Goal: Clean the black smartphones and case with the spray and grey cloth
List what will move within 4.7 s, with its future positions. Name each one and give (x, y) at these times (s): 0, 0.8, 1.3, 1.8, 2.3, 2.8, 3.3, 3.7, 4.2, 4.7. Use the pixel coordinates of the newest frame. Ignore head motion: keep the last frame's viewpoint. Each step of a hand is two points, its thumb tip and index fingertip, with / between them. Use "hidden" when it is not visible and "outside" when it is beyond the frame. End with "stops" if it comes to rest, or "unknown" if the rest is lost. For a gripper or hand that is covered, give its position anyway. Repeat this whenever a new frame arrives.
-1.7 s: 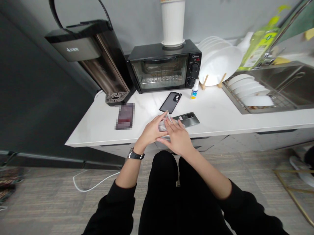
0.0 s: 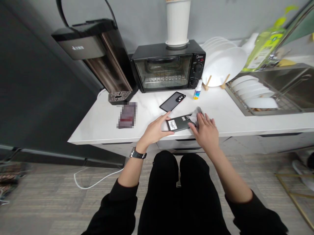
black smartphone: (183, 122) (183, 122) (181, 123) (185, 121) (186, 121) (191, 117) (190, 117) (177, 124) (186, 120) (186, 120)
grey cloth: (196, 115) (192, 114) (188, 118) (174, 123) (168, 124) (176, 119) (175, 120) (186, 116) (168, 124) (167, 125)
right hand: (189, 125)/(197, 113) (180, 127)/(189, 113) (182, 130)/(187, 116) (172, 141)/(176, 123) (161, 141)/(166, 123) (169, 132)/(177, 117) (169, 134)/(176, 117) (175, 131)/(182, 115) (168, 136)/(174, 120) (167, 135)/(171, 120)

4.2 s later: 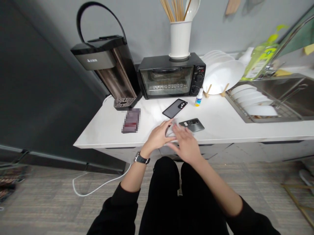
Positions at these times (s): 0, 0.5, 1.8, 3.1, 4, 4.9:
black smartphone: (188, 125) (188, 125) (189, 125) (188, 126) (189, 125) (182, 131)
grey cloth: (171, 129) (170, 130) (173, 128) (172, 129) (172, 128) (182, 122)
right hand: (171, 141)/(176, 126) (170, 139)/(173, 125) (170, 147)/(173, 129) (173, 143)/(177, 126) (172, 141)/(176, 124) (176, 134)/(183, 120)

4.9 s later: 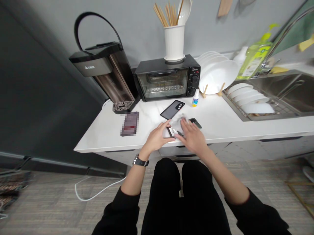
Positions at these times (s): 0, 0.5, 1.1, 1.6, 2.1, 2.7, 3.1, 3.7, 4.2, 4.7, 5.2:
black smartphone: (180, 132) (177, 130) (187, 126) (185, 126) (181, 128) (189, 124) (187, 125) (183, 126) (183, 124) (183, 125) (179, 125)
grey cloth: (179, 123) (185, 121) (170, 129) (169, 130) (187, 119) (174, 126) (170, 129) (194, 118) (193, 111) (192, 119) (183, 123)
left hand: (175, 139)/(172, 119) (174, 139)/(172, 119) (175, 139)/(172, 119) (174, 139)/(172, 119) (175, 139)/(172, 120) (173, 138)/(172, 119) (173, 138)/(172, 120) (174, 137)/(172, 124) (174, 131)/(175, 128) (175, 131)/(172, 136) (173, 131)/(172, 136)
right hand: (174, 136)/(180, 121) (175, 134)/(182, 121) (168, 145)/(175, 125) (168, 145)/(172, 126) (175, 132)/(184, 118) (169, 140)/(177, 121) (166, 140)/(175, 121) (192, 123)/(193, 116) (192, 122)/(186, 113) (182, 123)/(188, 117) (178, 125)/(182, 119)

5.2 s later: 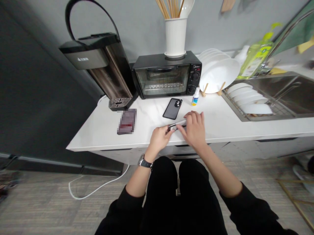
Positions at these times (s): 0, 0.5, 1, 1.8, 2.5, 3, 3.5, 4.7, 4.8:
black smartphone: (179, 125) (180, 125) (182, 125) (189, 122) (180, 125) (179, 125) (191, 120) (183, 123) (179, 124)
grey cloth: (183, 122) (185, 121) (186, 120) (163, 129) (185, 118) (184, 120) (167, 128) (194, 116) (183, 120)
right hand: (178, 124)/(181, 119) (186, 117)/(185, 120) (187, 116)/(186, 121) (164, 135)/(164, 125) (180, 122)/(182, 113) (178, 123)/(182, 119) (167, 132)/(170, 124) (184, 118)/(189, 116) (175, 124)/(181, 118)

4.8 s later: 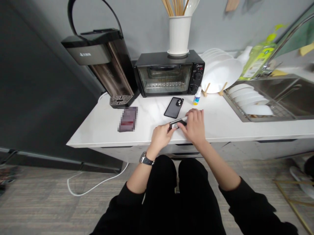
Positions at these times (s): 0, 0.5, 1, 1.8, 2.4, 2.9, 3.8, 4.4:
black smartphone: (181, 122) (181, 123) (183, 121) (189, 119) (194, 118) (190, 118) (180, 117) (180, 113)
grey cloth: (185, 118) (188, 117) (197, 115) (162, 126) (165, 124) (161, 126) (194, 116) (205, 103)
right hand: (176, 123)/(182, 116) (181, 119)/(186, 116) (188, 115)/(193, 112) (164, 132)/(160, 123) (171, 120)/(171, 123) (165, 124)/(166, 127) (197, 110)/(196, 119) (216, 98)/(210, 111)

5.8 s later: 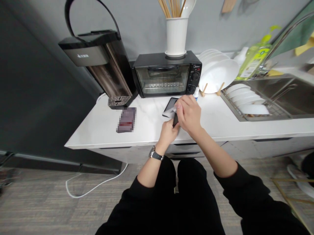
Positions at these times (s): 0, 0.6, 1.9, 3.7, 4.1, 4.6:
grey cloth: (171, 112) (167, 116) (168, 115) (166, 122) (180, 107) (173, 115)
right hand: (178, 103)/(174, 109) (171, 112)/(169, 113) (170, 109)/(169, 110) (165, 105)/(170, 112) (190, 99)/(181, 106) (177, 106)/(176, 105)

